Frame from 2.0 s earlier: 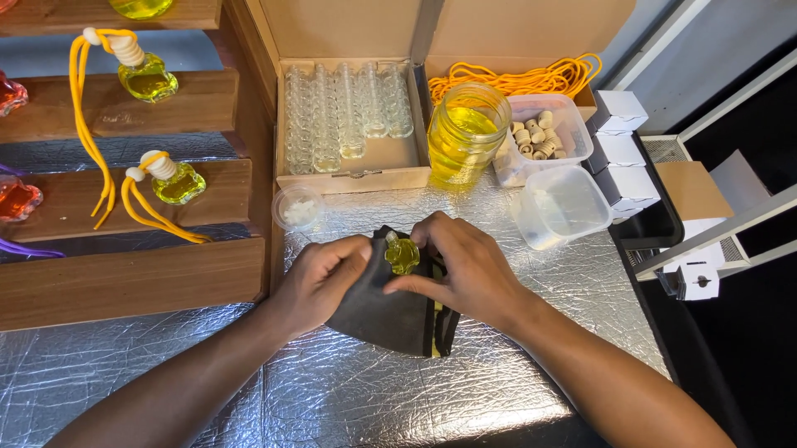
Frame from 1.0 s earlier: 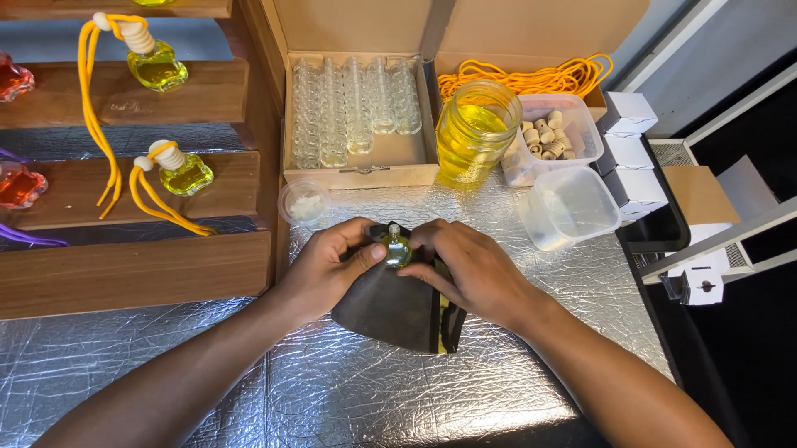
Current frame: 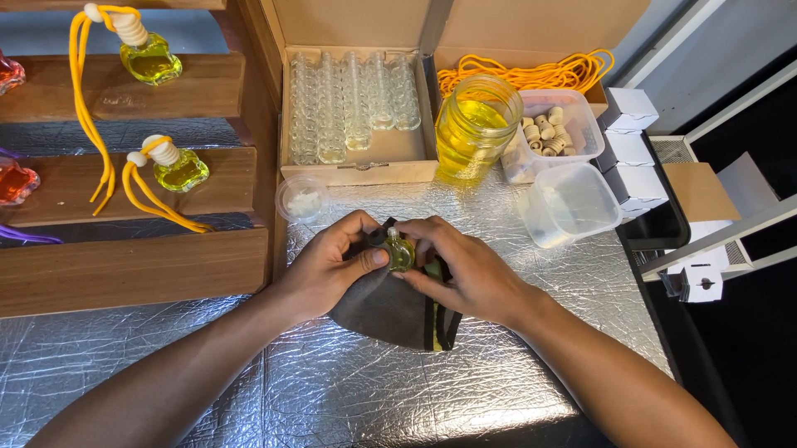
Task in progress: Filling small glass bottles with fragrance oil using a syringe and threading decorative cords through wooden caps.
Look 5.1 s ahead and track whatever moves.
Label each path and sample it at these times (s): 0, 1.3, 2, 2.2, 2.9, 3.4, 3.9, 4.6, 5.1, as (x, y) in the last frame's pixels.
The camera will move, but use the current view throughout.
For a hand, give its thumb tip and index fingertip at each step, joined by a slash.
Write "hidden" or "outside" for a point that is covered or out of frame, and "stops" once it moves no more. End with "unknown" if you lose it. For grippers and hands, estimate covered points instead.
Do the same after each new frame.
small glass bottle of yellow oil: (400, 253) (412, 253) hidden hidden hidden hidden (406, 251) (390, 270) (406, 263)
left hand: (391, 250)/(391, 245) (387, 249)/(407, 235) (399, 265)/(402, 245) (400, 266)/(400, 247) (398, 286)/(396, 261) (398, 277)/(398, 253) (398, 253)/(402, 248) (379, 242)/(385, 277) (384, 263)/(407, 247)
right hand: (412, 273)/(404, 227) (416, 277)/(422, 233) (411, 280)/(407, 237) (409, 284)/(409, 236) (404, 289)/(401, 248) (405, 281)/(401, 243) (408, 271)/(412, 231) (390, 290)/(390, 241) (397, 281)/(406, 233)

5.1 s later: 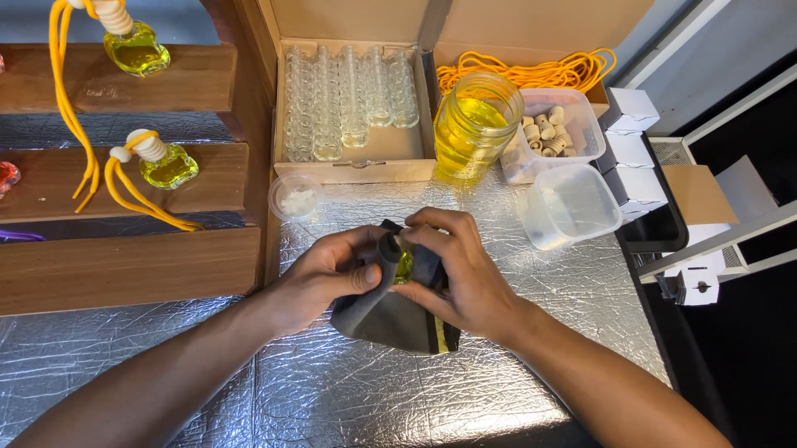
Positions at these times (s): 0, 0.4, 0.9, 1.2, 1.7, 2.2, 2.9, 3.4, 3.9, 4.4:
left hand: (380, 264)/(404, 248) (389, 272)/(400, 253) (384, 241)/(393, 253) (385, 241)/(391, 243) (384, 257)/(401, 251) (387, 255)/(386, 250) (385, 257)/(393, 250) (379, 243)/(393, 250) (393, 262)/(399, 246) (394, 268)/(402, 250)
right hand: (393, 283)/(402, 234) (392, 281)/(394, 235) (392, 275)/(383, 227) (396, 272)/(393, 218) (393, 278)/(384, 228) (396, 273)/(388, 227) (393, 278)/(389, 231) (386, 283)/(378, 236) (387, 280)/(387, 233) (396, 275)/(395, 229)

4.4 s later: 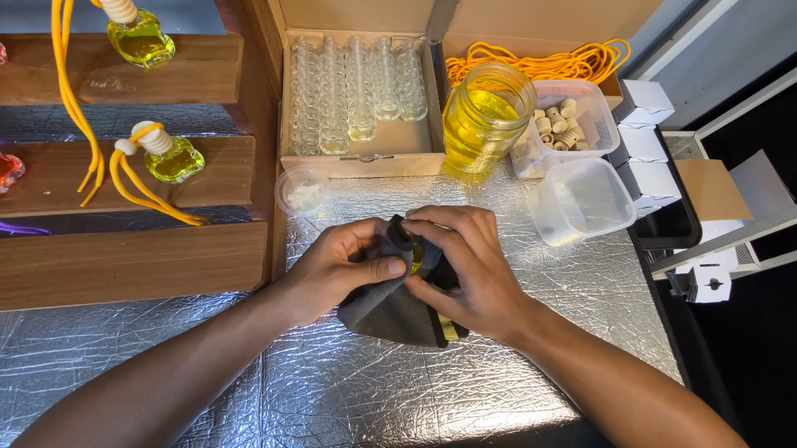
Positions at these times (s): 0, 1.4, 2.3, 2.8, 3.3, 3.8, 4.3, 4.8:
small glass bottle of yellow oil: (415, 256) (412, 265) (410, 255) (407, 244) (443, 200) (431, 203) (428, 203) (426, 210)
gray and yellow cloth: (396, 302) (396, 312) (397, 299) (399, 289) (406, 280) stops
left hand: (405, 265)/(412, 246) (411, 273)/(414, 262) (396, 239)/(404, 255) (387, 233)/(399, 232) (389, 235)/(403, 234) (393, 235)/(407, 237) (395, 235)/(407, 237) (388, 241)/(409, 234)
right hand: (406, 272)/(407, 225) (399, 283)/(392, 234) (402, 274)/(399, 222) (412, 259)/(404, 216) (436, 221)/(436, 174) (435, 215)/(426, 188) (429, 215)/(427, 180) (435, 223)/(432, 188)

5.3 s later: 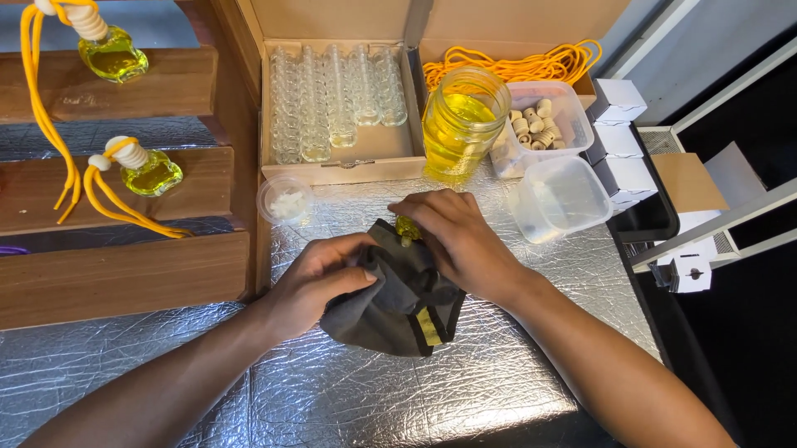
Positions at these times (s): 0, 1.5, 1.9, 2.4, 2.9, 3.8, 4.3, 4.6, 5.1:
small glass bottle of yellow oil: (408, 227) (403, 201) stops
gray and yellow cloth: (391, 296) (390, 293) (397, 285) (404, 300) (405, 294) (428, 314) (264, 430) outside (80, 377)
left hand: (378, 271)/(393, 270) (367, 252)/(386, 230) (371, 269)/(386, 221) (380, 279)/(385, 259) (380, 275)/(378, 241) (420, 344)/(448, 295) outside/(300, 399) outside/(143, 423) (325, 394)/(333, 363)
right hand: (420, 228)/(391, 214) (397, 268)/(394, 247) (414, 238)/(412, 232) (409, 278)/(421, 256) (420, 257)/(442, 246) (441, 201)/(451, 212) (441, 203)/(454, 211) (441, 201)/(453, 210) (445, 212)/(446, 194)

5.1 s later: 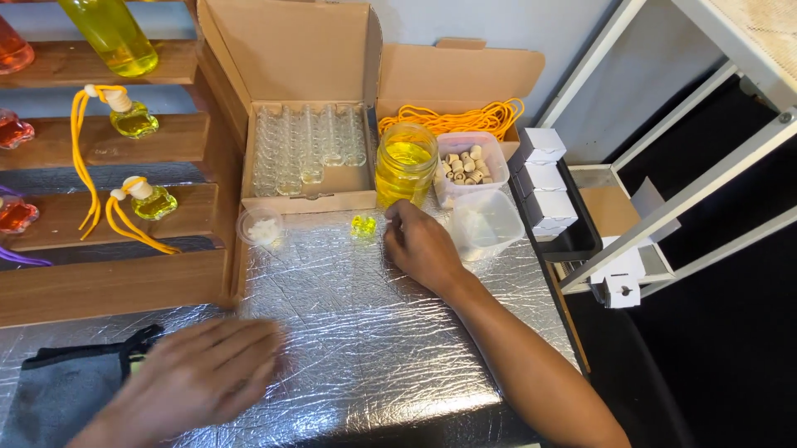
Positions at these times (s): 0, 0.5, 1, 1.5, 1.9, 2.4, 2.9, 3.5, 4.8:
left hand: (275, 368)/(284, 345) (350, 268)/(338, 212) (354, 272)/(346, 218) (356, 276)/(338, 218) (344, 266)/(347, 229) (356, 308)/(374, 301) (358, 306)/(378, 297) (357, 304)/(377, 296) (345, 272)/(350, 241)
right hand: (388, 233)/(389, 219) (383, 230)/(377, 220) (378, 226)/(369, 212) (374, 228)/(364, 209) (440, 177)/(451, 174) (446, 212)/(500, 184) (460, 169)/(472, 150) (453, 167)/(433, 163) (359, 251)/(352, 266)

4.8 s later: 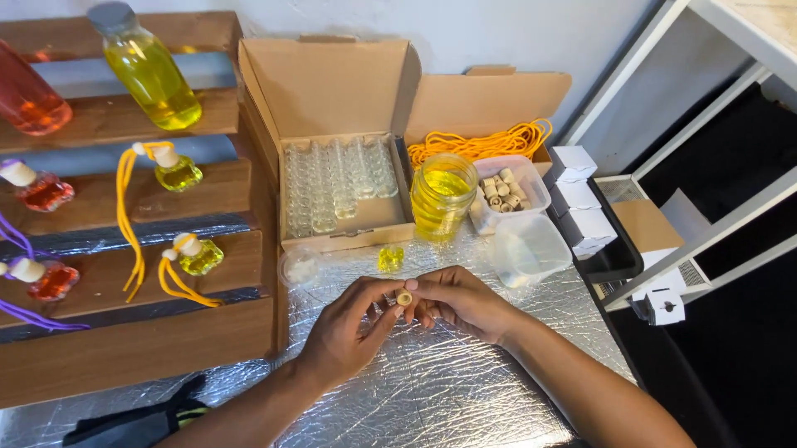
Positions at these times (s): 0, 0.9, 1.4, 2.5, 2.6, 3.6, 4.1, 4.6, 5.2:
wooden cap: (403, 299) (399, 309) (391, 299) (406, 326) (406, 327) (393, 292) (392, 294) (391, 296) hidden
left hand: (400, 315)/(403, 282) (402, 318)/(402, 299) (390, 308)/(397, 297) (396, 328)/(412, 322) (398, 330)/(413, 321) (385, 296)/(396, 284) (397, 305)/(401, 299) (393, 301)/(403, 289) (397, 309)/(398, 310)
right hand: (409, 290)/(402, 306) (402, 314)/(399, 330) (408, 315)/(410, 314) (467, 153)/(461, 158) (468, 155)/(462, 162) (403, 311)/(411, 317) (395, 321)/(406, 332) (411, 312)/(411, 316) (403, 316)/(402, 303)

